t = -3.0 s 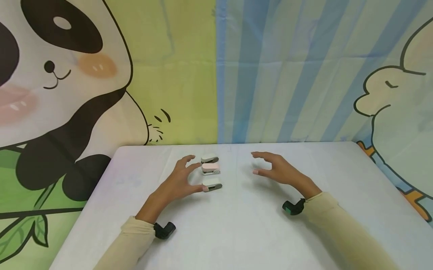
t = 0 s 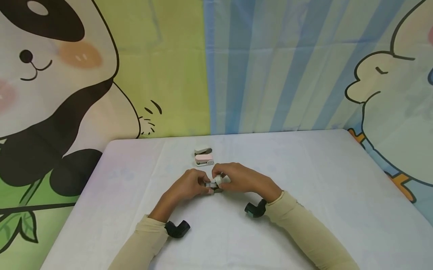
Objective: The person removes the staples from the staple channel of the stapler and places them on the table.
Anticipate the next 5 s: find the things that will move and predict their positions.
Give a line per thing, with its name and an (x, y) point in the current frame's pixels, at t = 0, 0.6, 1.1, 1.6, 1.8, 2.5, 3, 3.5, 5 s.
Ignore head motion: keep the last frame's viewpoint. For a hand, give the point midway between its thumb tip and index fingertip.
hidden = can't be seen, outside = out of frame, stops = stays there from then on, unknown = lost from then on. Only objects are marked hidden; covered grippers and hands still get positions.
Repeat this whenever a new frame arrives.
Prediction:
small strip of staples: hidden hidden hidden hidden hidden (211, 184) (225, 158) (225, 147) (228, 149)
right hand: (215, 183) (231, 183) (216, 168) (210, 187) (209, 189) (212, 187) (224, 159) (226, 148) (222, 171)

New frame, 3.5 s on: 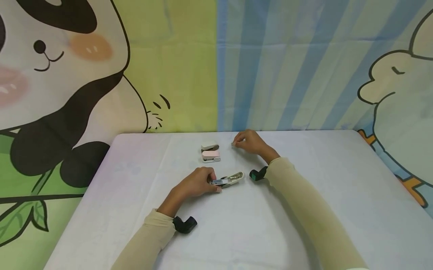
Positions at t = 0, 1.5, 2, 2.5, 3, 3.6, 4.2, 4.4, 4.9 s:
white and grey mini stapler: (225, 181) (228, 181) (226, 180) (240, 180) (262, 166) (271, 147) (271, 149) stops
left hand: (216, 187) (216, 187) (216, 186) (231, 186) (253, 171) (263, 154) (263, 152) (264, 152) (243, 142)
right hand: (233, 145) (229, 168) (235, 180) (249, 178) (272, 165) (278, 146) (281, 148) (276, 146) (252, 139)

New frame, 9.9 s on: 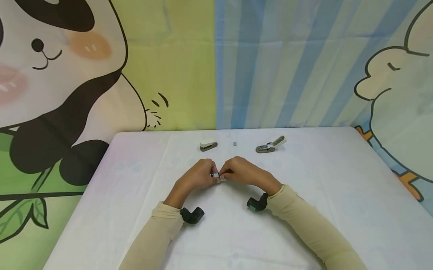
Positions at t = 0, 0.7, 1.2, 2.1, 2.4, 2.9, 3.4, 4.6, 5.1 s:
small strip of staples: hidden hidden (215, 175) (224, 162) (230, 155) (234, 152) stops
right hand: (219, 178) (218, 177) (217, 178) (227, 166) (232, 159) (236, 153) (235, 150) (237, 154) (235, 169)

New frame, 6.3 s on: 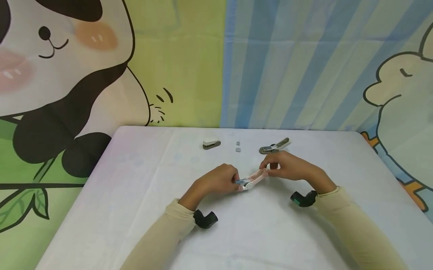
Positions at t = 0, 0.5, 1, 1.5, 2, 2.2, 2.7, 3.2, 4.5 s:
pink mini stapler: (250, 181) (272, 166) (275, 160) (277, 162) (283, 160) stops
white and grey mini stapler: (211, 143) (211, 143) (211, 143) (211, 143) (211, 143) (211, 143) (211, 143) (210, 142) (220, 162)
left hand: (238, 189) (260, 173) (265, 166) (265, 167) (246, 153) (228, 140) (206, 140) (208, 145) (217, 167)
right hand: (262, 173) (285, 159) (288, 153) (286, 150) (252, 137) (239, 137) (218, 139) (210, 141) (220, 166)

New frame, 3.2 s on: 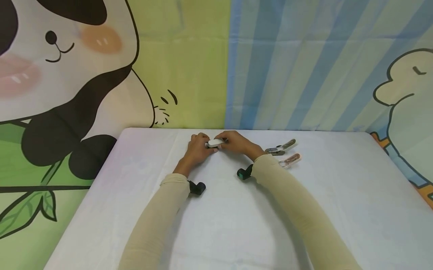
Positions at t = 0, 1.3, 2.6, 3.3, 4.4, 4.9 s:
white and grey mini stapler: (214, 143) (225, 163) (236, 176) (238, 178) (234, 181) (234, 181)
left hand: (212, 146) (222, 169) (234, 185) stops
right hand: (214, 143) (225, 168) (239, 179) (242, 180) (232, 181) (231, 182)

